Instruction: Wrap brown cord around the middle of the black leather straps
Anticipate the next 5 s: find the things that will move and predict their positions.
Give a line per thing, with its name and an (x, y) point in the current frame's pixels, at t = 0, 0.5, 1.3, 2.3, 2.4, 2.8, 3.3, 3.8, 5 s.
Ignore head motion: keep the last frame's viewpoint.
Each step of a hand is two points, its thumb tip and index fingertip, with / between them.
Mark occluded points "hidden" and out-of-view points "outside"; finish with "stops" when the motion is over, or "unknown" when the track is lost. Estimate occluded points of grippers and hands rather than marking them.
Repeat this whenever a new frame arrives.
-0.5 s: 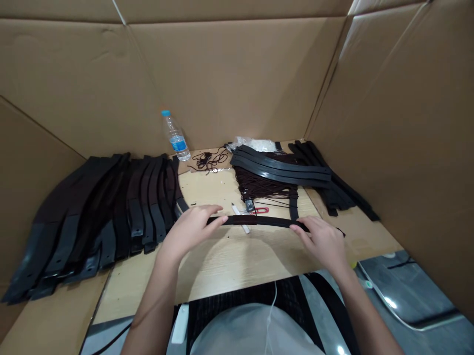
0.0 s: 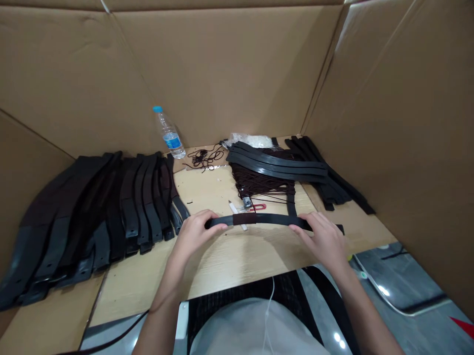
curved black strap with cord wrapping: (259, 218) (262, 216) (261, 218) (257, 213) (257, 213) (258, 215) (256, 212) (253, 216) (239, 221)
brown cord: (254, 208) (254, 208) (254, 208) (254, 208) (254, 208) (254, 208) (254, 208) (250, 202) (241, 208)
left hand: (225, 224)/(219, 223) (239, 225)/(226, 220) (242, 228)/(237, 222) (224, 213)/(226, 213) (222, 212)/(227, 211) (238, 220)/(229, 215) (235, 217)/(225, 214) (237, 220)/(228, 216) (220, 225)/(211, 224)
right hand: (291, 225)/(296, 220) (295, 223)/(300, 218) (291, 225)/(296, 221) (289, 214)/(286, 217) (288, 214)/(286, 215) (285, 216)/(288, 212) (286, 210)/(291, 208) (263, 194)/(251, 192) (250, 194)/(245, 200)

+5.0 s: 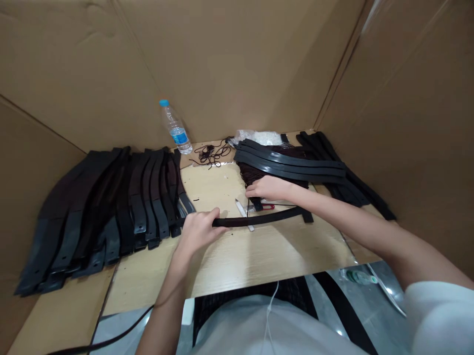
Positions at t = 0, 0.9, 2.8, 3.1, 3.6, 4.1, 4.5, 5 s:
curved black strap with cord wrapping: (246, 221) (251, 230) (243, 216) (230, 203) (236, 217) (224, 209) (227, 216) (229, 239)
brown cord: (247, 207) (261, 222) (291, 198) (277, 197) (279, 197) (252, 205) (247, 209) (269, 216)
left hand: (226, 225)/(217, 223) (223, 235)/(209, 233) (233, 226)/(225, 224) (228, 215)/(216, 223) (233, 226)/(222, 237) (216, 207)/(208, 234) (225, 225)/(219, 234) (221, 251)/(225, 236)
right hand: (257, 193)/(253, 200) (330, 201)/(323, 194) (297, 193)/(295, 190) (288, 197)/(290, 200) (287, 195)/(291, 205) (259, 198)/(259, 211) (243, 186)/(244, 196) (262, 210)/(279, 215)

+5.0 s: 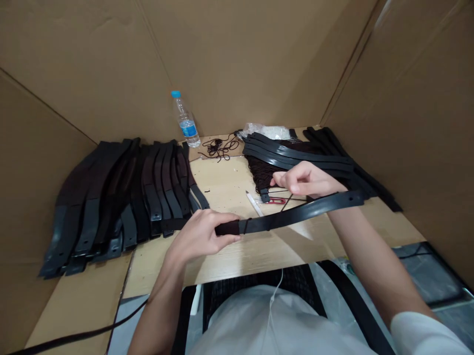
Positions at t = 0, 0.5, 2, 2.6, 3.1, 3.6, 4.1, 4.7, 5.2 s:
curved black strap with cord wrapping: (246, 226) (242, 226) (184, 183) (185, 186) (192, 182) (210, 186) (218, 186) (210, 213) (209, 236)
brown cord: (285, 203) (286, 216) (230, 203) (236, 200) (238, 203) (247, 206) (247, 207) (247, 214) (253, 222)
left hand: (239, 236)/(241, 223) (236, 237)/(235, 228) (184, 191)/(199, 187) (180, 188)/(202, 192) (189, 183)/(204, 190) (214, 196)/(205, 194) (219, 191)/(212, 184) (213, 217)/(212, 209) (210, 236)/(215, 232)
right hand: (291, 190)/(302, 199) (303, 211)/(323, 211) (258, 219)/(281, 226) (265, 212)/(285, 220) (269, 219)/(295, 226) (276, 224)/(302, 232) (274, 229)/(292, 240) (280, 215)/(285, 227) (280, 209)/(282, 221)

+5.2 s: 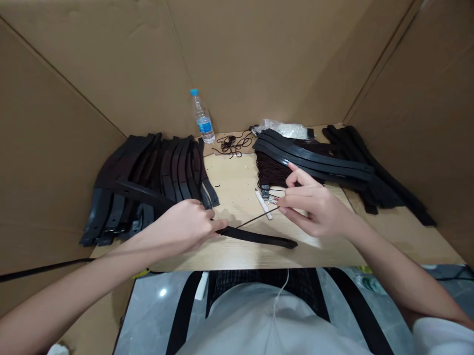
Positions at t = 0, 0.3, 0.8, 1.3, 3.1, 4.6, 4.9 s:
curved black strap with cord wrapping: (215, 227) (230, 238) (250, 241) (247, 225) (244, 238) (252, 217) (242, 201)
brown cord: (256, 218) (256, 214) (258, 211) (252, 200) (269, 217) (257, 198) (255, 200)
left hand: (215, 227)/(220, 224) (229, 245)/(233, 233) (243, 245)/(247, 233) (239, 232)/(245, 210) (238, 261)/(241, 229) (255, 234)/(253, 215) (246, 213)/(247, 210)
right hand: (283, 208)/(285, 220) (276, 190)/(278, 198) (272, 179)/(273, 185) (262, 186)/(264, 195) (284, 201)/(288, 205) (262, 194)/(273, 203) (262, 196)/(274, 206)

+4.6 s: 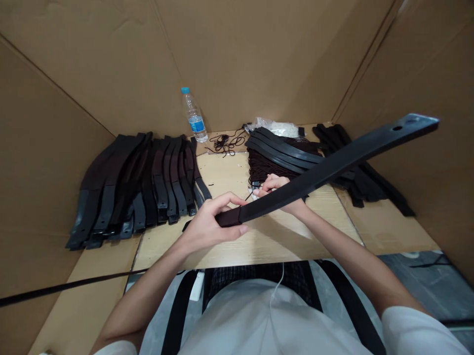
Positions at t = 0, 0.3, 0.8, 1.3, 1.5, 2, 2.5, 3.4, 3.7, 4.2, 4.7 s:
curved black strap with cord wrapping: (244, 213) (234, 198) (220, 182) (222, 181) (223, 178) (241, 177) (233, 153) (257, 126) stops
brown cord: (250, 195) (248, 197) (249, 193) (247, 192) (247, 192) (262, 195) (259, 177) (272, 179) stops
left hand: (247, 229)/(245, 211) (238, 209)/(239, 207) (213, 191)/(233, 187) (223, 190)/(217, 174) (225, 185)/(218, 168) (239, 184)/(240, 170) (233, 158)/(230, 145) (247, 134)/(247, 130) (256, 141)/(257, 132) (256, 139)/(258, 130) (257, 136)/(253, 127)
right hand: (254, 191)/(265, 199) (255, 193)/(266, 202) (265, 199)/(275, 212) (265, 207)/(263, 212) (268, 209)/(263, 216) (277, 211)/(273, 217) (280, 203)/(271, 198) (331, 86)/(317, 99) (329, 104)/(322, 102) (327, 102)/(324, 104) (325, 96)/(311, 103)

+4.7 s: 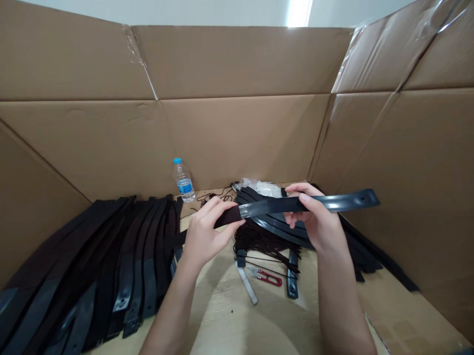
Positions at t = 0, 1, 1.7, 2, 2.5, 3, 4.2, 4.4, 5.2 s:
curved black strap with cord wrapping: (244, 211) (250, 225) (244, 216) (244, 216) (251, 219) (253, 213) (254, 220) (249, 217) (246, 214)
left hand: (242, 218)/(238, 209) (245, 234)/(244, 224) (241, 216)/(236, 216) (241, 217)/(235, 218) (246, 223)/(250, 217) (250, 222)/(246, 214) (252, 227)/(248, 225) (247, 221)/(245, 222) (243, 222)/(246, 213)
right hand: (297, 194)/(287, 193) (301, 199)/(295, 191) (296, 187)/(290, 200) (291, 194)/(288, 197) (297, 200)/(291, 195) (296, 190)/(297, 206) (294, 195)/(292, 211) (292, 192)/(287, 201) (286, 193)/(281, 198)

